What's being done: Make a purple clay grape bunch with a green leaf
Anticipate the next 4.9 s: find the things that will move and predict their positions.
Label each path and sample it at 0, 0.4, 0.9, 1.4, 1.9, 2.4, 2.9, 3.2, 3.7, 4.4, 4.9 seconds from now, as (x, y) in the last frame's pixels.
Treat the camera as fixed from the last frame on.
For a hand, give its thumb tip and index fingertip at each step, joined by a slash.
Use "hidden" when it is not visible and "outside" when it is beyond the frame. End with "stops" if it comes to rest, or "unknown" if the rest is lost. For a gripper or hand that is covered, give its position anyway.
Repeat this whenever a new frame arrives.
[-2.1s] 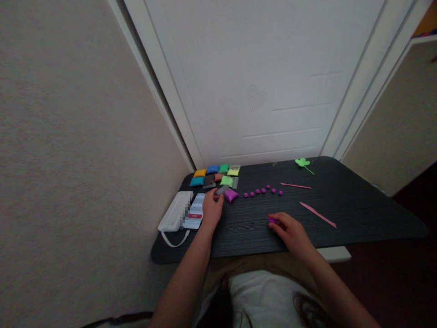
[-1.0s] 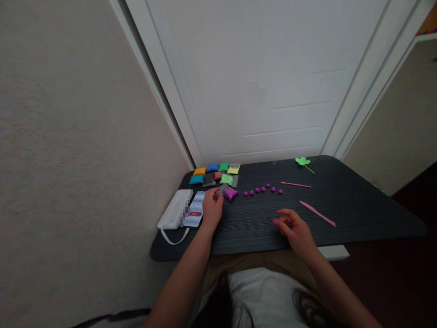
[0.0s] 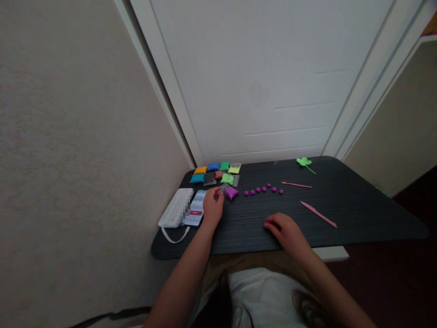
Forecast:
right hand: (267, 226)/(266, 225) (263, 232)/(262, 227) (270, 225)/(268, 217) (270, 224)/(266, 217) (269, 226)/(271, 227) (272, 222)/(269, 218) (275, 220)/(269, 218) (273, 224)/(269, 217) (273, 223)/(269, 216) (274, 220)/(268, 222) (270, 225)/(269, 220)

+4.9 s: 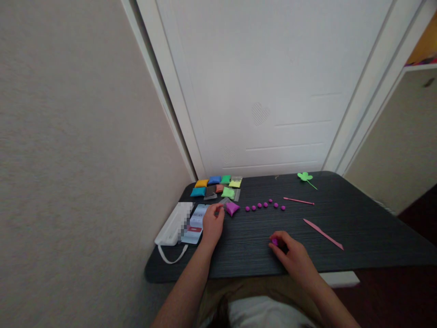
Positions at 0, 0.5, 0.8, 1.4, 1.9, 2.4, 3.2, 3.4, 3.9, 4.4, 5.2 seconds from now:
larger lump of purple clay: (274, 241) (275, 242) (275, 237) (273, 236) (258, 235) (258, 237) (256, 237) (256, 236) (257, 234) stops
left hand: (222, 208)/(224, 205) (223, 208)/(224, 206) (223, 209)/(225, 206) (228, 210)/(230, 207) (256, 235)/(261, 236) (261, 240)/(264, 239) (259, 239)/(262, 237) (257, 236)/(260, 237) (252, 232)/(258, 235) stops
right hand: (273, 245)/(272, 239) (274, 244)/(275, 247) (277, 241)/(273, 238) (275, 240)/(272, 231) (261, 240)/(257, 231) (260, 240)/(256, 235) (260, 242)/(254, 234) (259, 242)/(254, 233) (263, 237)/(258, 233) (259, 241)/(255, 229) (262, 237)/(258, 229)

